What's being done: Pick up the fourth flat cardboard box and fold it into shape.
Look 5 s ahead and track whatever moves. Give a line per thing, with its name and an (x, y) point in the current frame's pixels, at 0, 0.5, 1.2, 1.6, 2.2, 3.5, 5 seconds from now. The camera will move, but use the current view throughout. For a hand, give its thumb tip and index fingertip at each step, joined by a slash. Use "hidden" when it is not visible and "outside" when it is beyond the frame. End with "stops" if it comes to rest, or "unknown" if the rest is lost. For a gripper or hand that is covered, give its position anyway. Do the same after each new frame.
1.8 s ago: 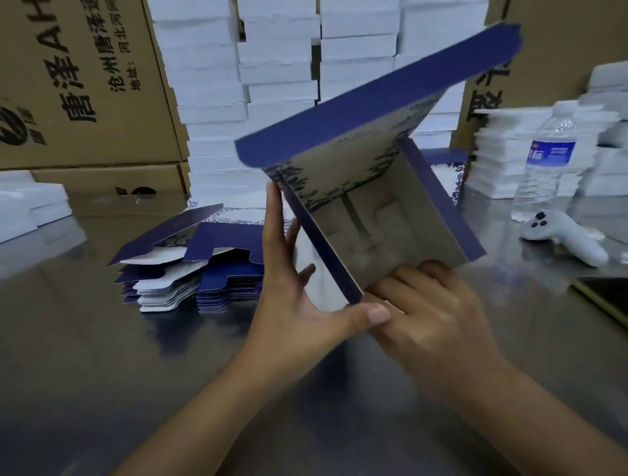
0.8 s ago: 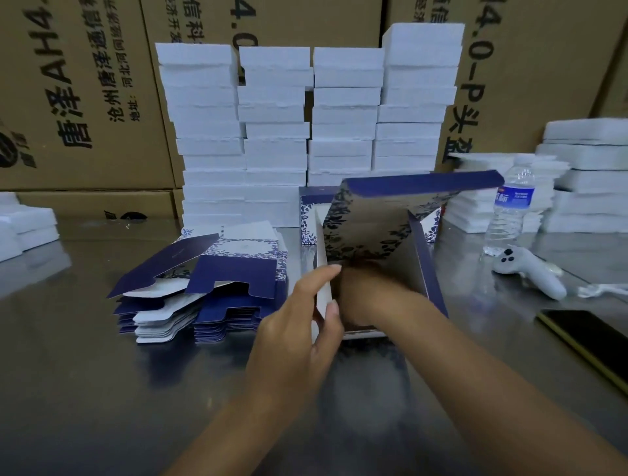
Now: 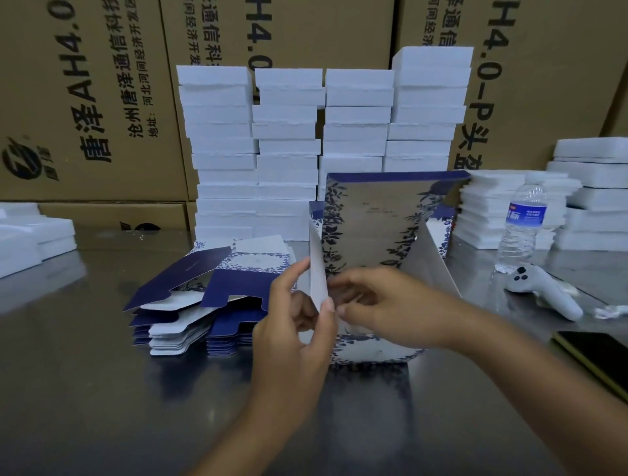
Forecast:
navy and white floral cardboard box: (378, 294) (365, 325) (367, 346) (368, 351) (370, 354) (375, 360) (368, 369)
left hand: (336, 302)/(322, 258) (323, 290)/(345, 260) (343, 302)/(353, 312) (350, 302)/(349, 323) (316, 296)/(329, 308) (314, 289)/(311, 316) (302, 298)/(324, 271)
right hand: (331, 303)/(315, 292) (353, 279)/(375, 318) (357, 307)/(359, 316) (366, 310)/(369, 331) (391, 314)/(394, 342) (444, 304)/(418, 289) (403, 324)/(401, 340)

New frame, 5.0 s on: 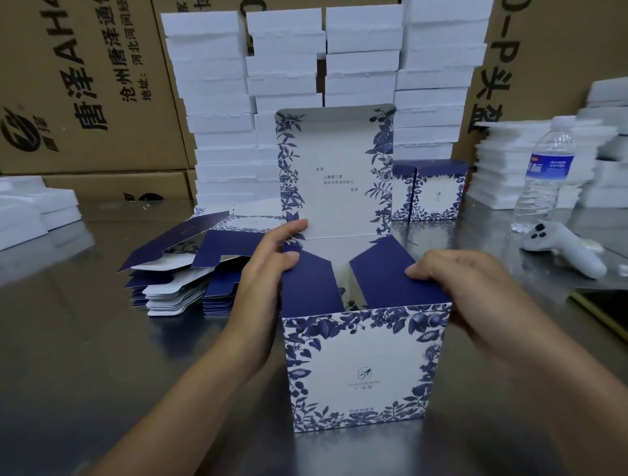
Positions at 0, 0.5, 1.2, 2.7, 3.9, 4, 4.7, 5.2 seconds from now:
navy and white floral cardboard box: (361, 324) (365, 323) (367, 322) (370, 343) (377, 354) (377, 354) (379, 355) (381, 357)
left hand: (293, 253)/(315, 223) (296, 256)/(318, 224) (303, 257)/(323, 218) (314, 245)/(323, 225) (347, 243)/(330, 263) (342, 242)/(332, 263) (318, 236)/(310, 257) (310, 233)/(295, 264)
right hand: (399, 276)/(397, 293) (393, 256)/(400, 288) (389, 242)/(415, 247) (376, 240)/(364, 247) (370, 247)/(370, 263) (383, 249)/(388, 266) (387, 234)/(385, 248) (400, 232)/(394, 259)

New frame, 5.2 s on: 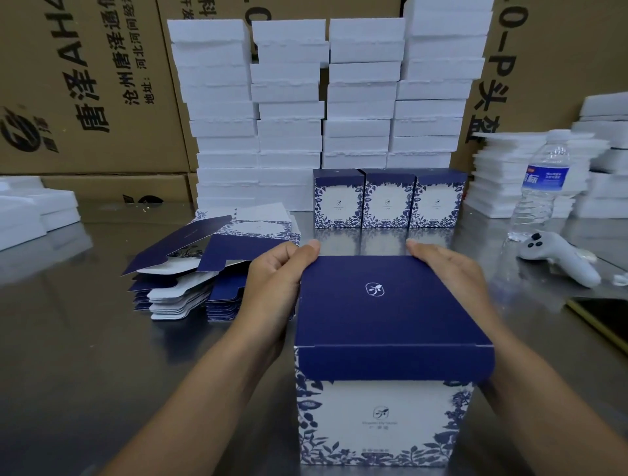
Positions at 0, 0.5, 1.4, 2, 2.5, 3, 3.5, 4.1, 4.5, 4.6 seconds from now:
navy and white floral cardboard box: (387, 363) (394, 354) (367, 304) (362, 299) (366, 294) (365, 289) (364, 287) (385, 277) (412, 230) (431, 205)
left hand: (317, 240)/(303, 271) (323, 246)/(322, 263) (364, 278)/(355, 253) (347, 263)/(357, 261) (330, 257)/(337, 268) (315, 255)/(328, 254) (313, 256)/(329, 255) (359, 283)/(356, 238) (348, 291)/(361, 296) (342, 292)/(345, 311)
right hand: (405, 241)/(398, 266) (419, 241)/(419, 257) (383, 250)/(376, 252) (360, 269)/(359, 259) (382, 258)/(384, 264) (405, 248)/(399, 256) (419, 244)/(405, 245) (334, 294)/(418, 227) (376, 235)/(442, 176) (395, 201)/(460, 145)

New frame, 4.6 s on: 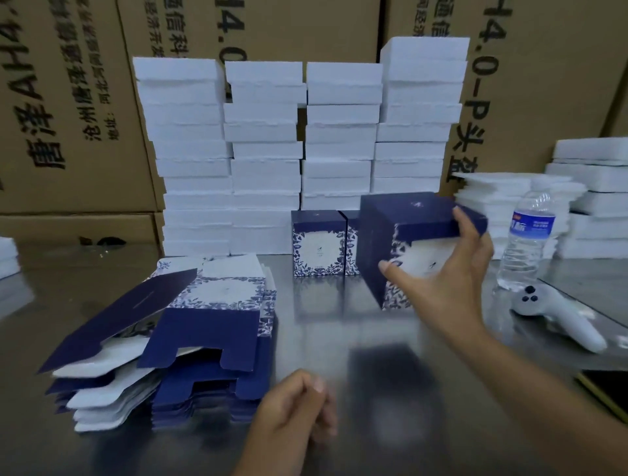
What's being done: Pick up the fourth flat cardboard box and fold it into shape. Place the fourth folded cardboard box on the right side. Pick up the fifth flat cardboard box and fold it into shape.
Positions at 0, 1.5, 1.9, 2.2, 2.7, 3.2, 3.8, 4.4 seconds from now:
navy and white floral cardboard box: (417, 250) (425, 187) stops
navy and white floral cardboard box: (171, 307) (171, 307) (224, 296) (264, 288) (332, 274) (377, 321) (354, 353) (360, 367)

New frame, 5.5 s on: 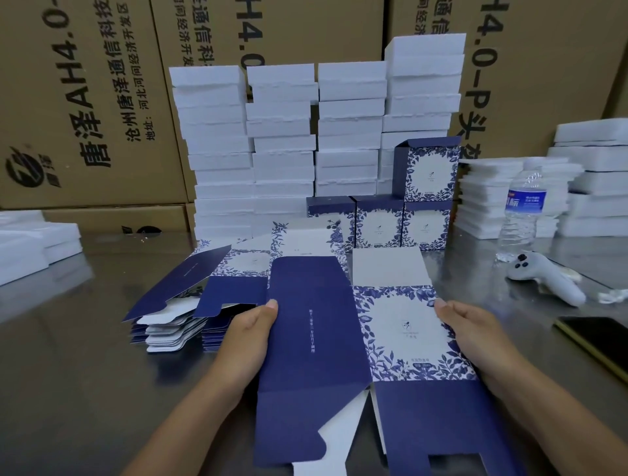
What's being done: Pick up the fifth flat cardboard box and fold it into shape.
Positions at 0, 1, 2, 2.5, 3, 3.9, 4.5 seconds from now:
navy and white floral cardboard box: (361, 343) (371, 357) (371, 299) (360, 322) (361, 325) (371, 346) (355, 359)
left hand: (273, 298)/(295, 322) (275, 299)/(301, 315) (283, 267)/(302, 290) (327, 301)/(300, 255) (330, 308)/(292, 253) (290, 306)/(280, 266) (284, 305)/(281, 276)

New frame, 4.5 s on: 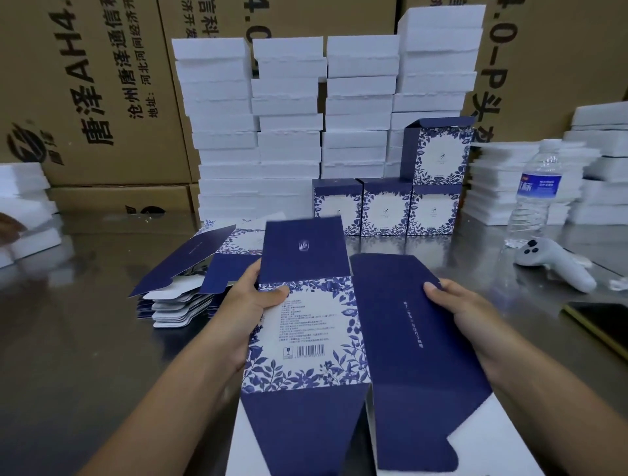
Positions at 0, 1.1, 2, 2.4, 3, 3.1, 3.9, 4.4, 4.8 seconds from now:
navy and white floral cardboard box: (361, 339) (369, 328) (365, 292) (348, 284) (346, 265) (343, 267) (347, 278) (342, 281) (362, 273)
left hand: (291, 284)/(288, 255) (268, 260)/(284, 291) (267, 266)/(281, 282) (252, 262)/(268, 280) (256, 270)/(263, 283) (254, 269)/(266, 283) (278, 274)/(296, 289) (280, 260)/(313, 280) (320, 333)/(335, 275)
right hand: (417, 282)/(407, 281) (439, 267)/(436, 298) (450, 264)/(443, 291) (432, 276)/(418, 299) (433, 276)/(424, 299) (429, 281)/(432, 311) (407, 302)/(409, 285) (383, 337)/(385, 281) (399, 304)/(387, 259)

